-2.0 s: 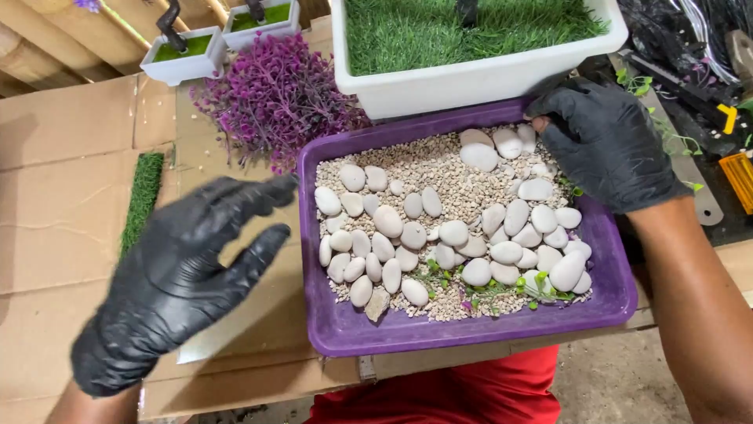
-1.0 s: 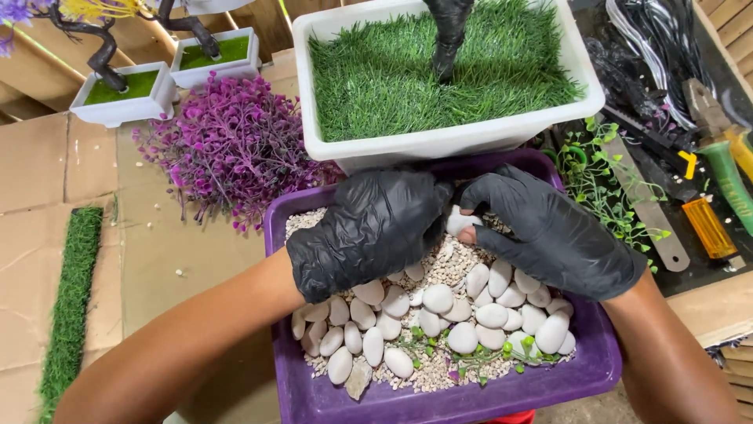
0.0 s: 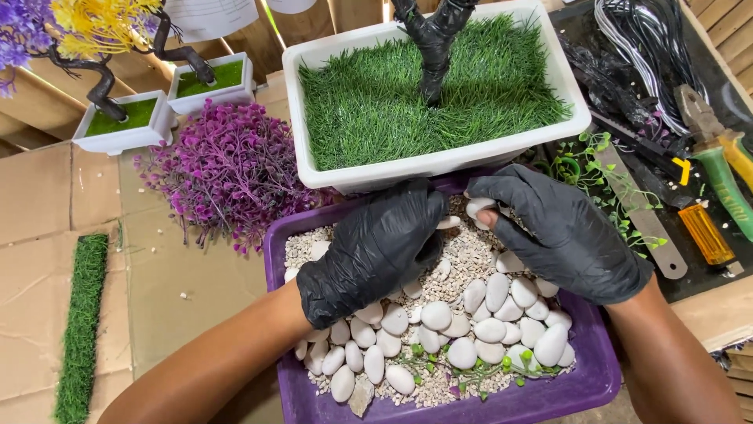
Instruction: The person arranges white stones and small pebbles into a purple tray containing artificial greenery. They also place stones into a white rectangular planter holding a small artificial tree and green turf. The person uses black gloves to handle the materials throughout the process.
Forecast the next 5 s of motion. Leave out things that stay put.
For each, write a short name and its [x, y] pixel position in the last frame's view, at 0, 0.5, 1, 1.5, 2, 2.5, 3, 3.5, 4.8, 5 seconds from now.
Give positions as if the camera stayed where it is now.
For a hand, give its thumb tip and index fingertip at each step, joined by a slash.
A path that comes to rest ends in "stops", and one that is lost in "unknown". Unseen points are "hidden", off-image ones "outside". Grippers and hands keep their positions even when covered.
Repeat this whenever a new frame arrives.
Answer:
beige oval stone: [448, 223] [444, 223] [444, 221] [446, 223] [382, 145] [304, 50] [320, 67] [318, 80] [331, 77] [331, 78]
flat white oval stone: [480, 211] [473, 211] [468, 215] [469, 215] [468, 211] [467, 213] stops
left hand: [438, 227]/[451, 193] [438, 226]/[447, 202] [441, 213]/[443, 207] [438, 225]/[456, 198] [472, 281]/[480, 265] [299, 37]/[292, 31] [311, 51]/[306, 51] [313, 54]/[301, 41] [321, 73]/[296, 33] [316, 71]/[307, 48]
right hand: [485, 213]/[471, 189] [480, 214]/[469, 189] [470, 221]/[460, 204] [470, 218]/[461, 202] [472, 219]/[460, 203] [473, 219]/[456, 210] [469, 222]/[456, 207] [472, 222]/[457, 205] [476, 224]/[458, 212] [476, 222]/[458, 212]

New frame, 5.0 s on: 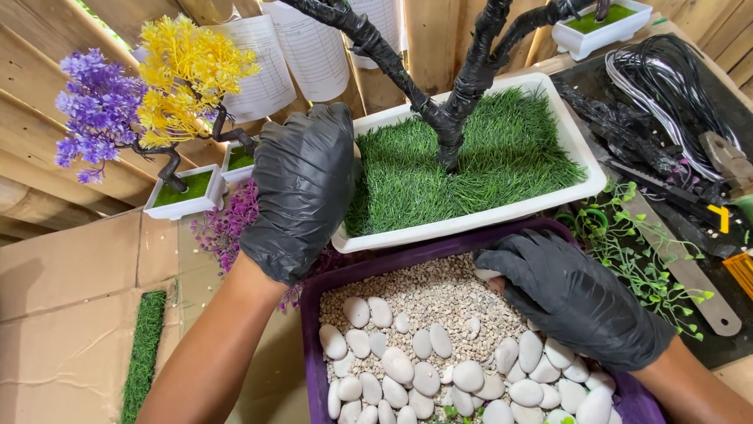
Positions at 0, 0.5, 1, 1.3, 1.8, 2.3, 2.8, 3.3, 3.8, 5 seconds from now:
beige oval stone: [355, 151] [354, 148] [352, 145] [347, 144] [343, 142] [346, 141] [342, 145] [350, 153] [344, 155] [346, 180]
left hand: [341, 148]/[333, 131] [308, 134]/[320, 136] [347, 135]/[335, 134] [340, 135]/[328, 119] [341, 135]/[330, 131] [341, 136]/[340, 128] [337, 137]/[326, 127] [339, 137]/[330, 139] [345, 149]/[330, 132] [339, 173]/[332, 151]

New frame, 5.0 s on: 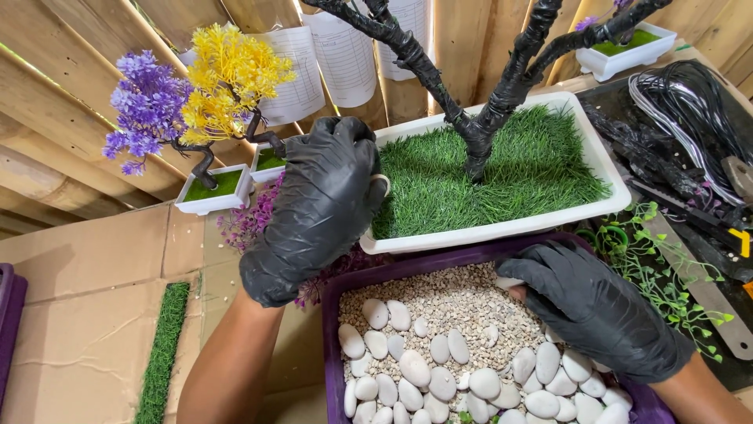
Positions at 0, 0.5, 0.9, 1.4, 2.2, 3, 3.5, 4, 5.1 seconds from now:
beige oval stone: [380, 185] [376, 183] [376, 149] stops
flat white oval stone: [508, 281] [508, 281] [508, 282] [509, 281] [508, 281] [509, 282] [509, 282] [510, 280] [554, 112]
left hand: [373, 177]/[369, 157] [373, 169]/[368, 154] [369, 139]/[362, 127] [370, 143]/[361, 135] [373, 143]/[368, 139] [373, 142]/[371, 136] [374, 141]/[368, 133] [369, 140]/[371, 141] [356, 147]/[369, 143]
right hand: [520, 290]/[501, 271] [518, 289]/[500, 273] [519, 289]/[501, 272] [518, 288]/[501, 273] [518, 287]/[502, 270] [517, 289]/[505, 270] [519, 291]/[500, 273] [520, 290]/[503, 271] [561, 104]/[557, 93]

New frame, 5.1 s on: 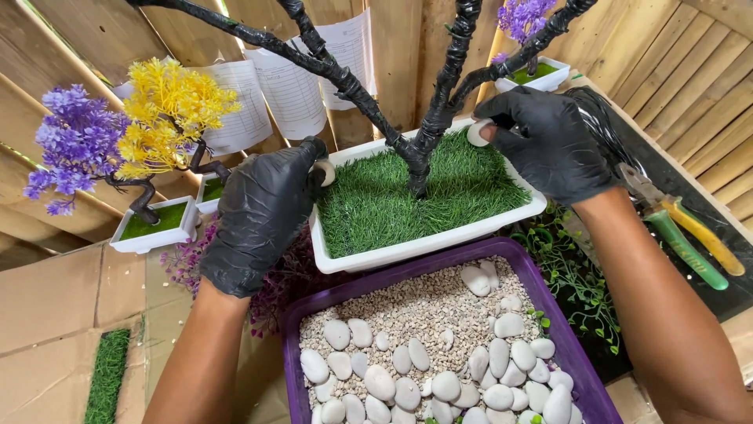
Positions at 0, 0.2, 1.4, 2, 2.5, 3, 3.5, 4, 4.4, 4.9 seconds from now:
left hand: [306, 171]/[319, 167] [314, 169]/[322, 167] [308, 172]/[312, 166] [310, 172]/[316, 165] [317, 166]/[306, 178] [305, 171]/[315, 170] [309, 171]/[313, 173] [314, 169]/[313, 171] [315, 169]/[311, 165] [318, 172]/[316, 156]

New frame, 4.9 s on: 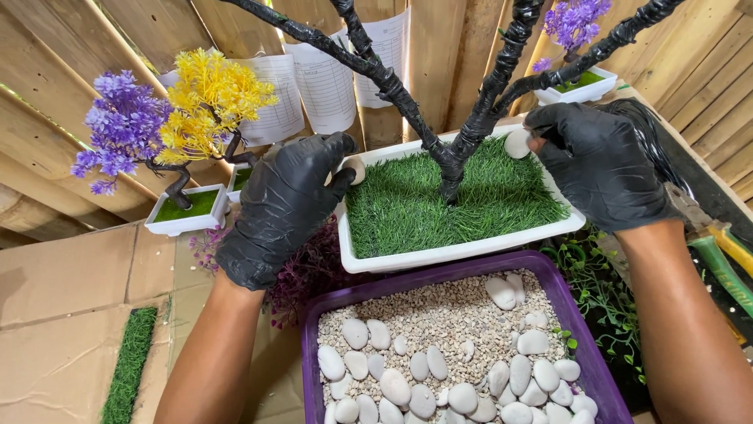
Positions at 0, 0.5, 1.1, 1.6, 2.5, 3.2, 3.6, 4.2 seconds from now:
right hand: [534, 138]/[529, 124] [533, 136]/[531, 126] [533, 137]/[530, 124] [537, 137]/[529, 131] [532, 137]/[531, 112] [536, 139]/[528, 140] [535, 139]/[529, 137] [534, 137]/[529, 125]

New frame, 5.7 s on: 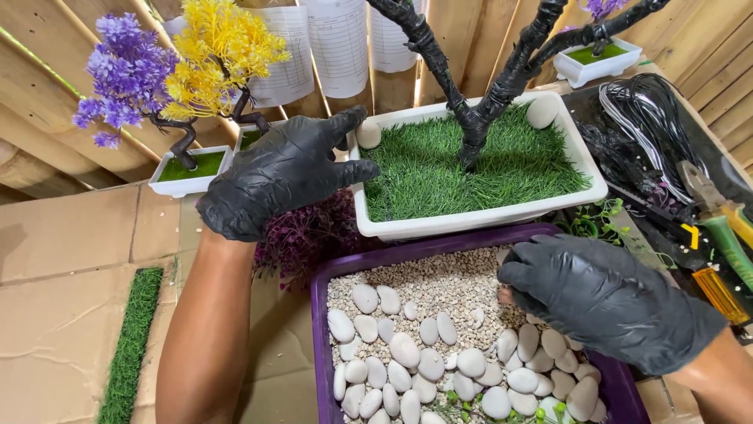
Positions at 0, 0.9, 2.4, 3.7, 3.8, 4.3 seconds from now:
bright white oblong stone: [340, 325] [340, 325] [340, 325] [350, 305] [349, 315] [347, 401]
left hand: [375, 173]/[368, 124] [361, 211]/[365, 116] [360, 209]/[356, 114] stops
right hand: [512, 284]/[512, 268] [346, 300]/[331, 281] [414, 308]/[384, 302] [368, 303]/[333, 291] [359, 311]/[330, 303] [336, 382]/[327, 393]

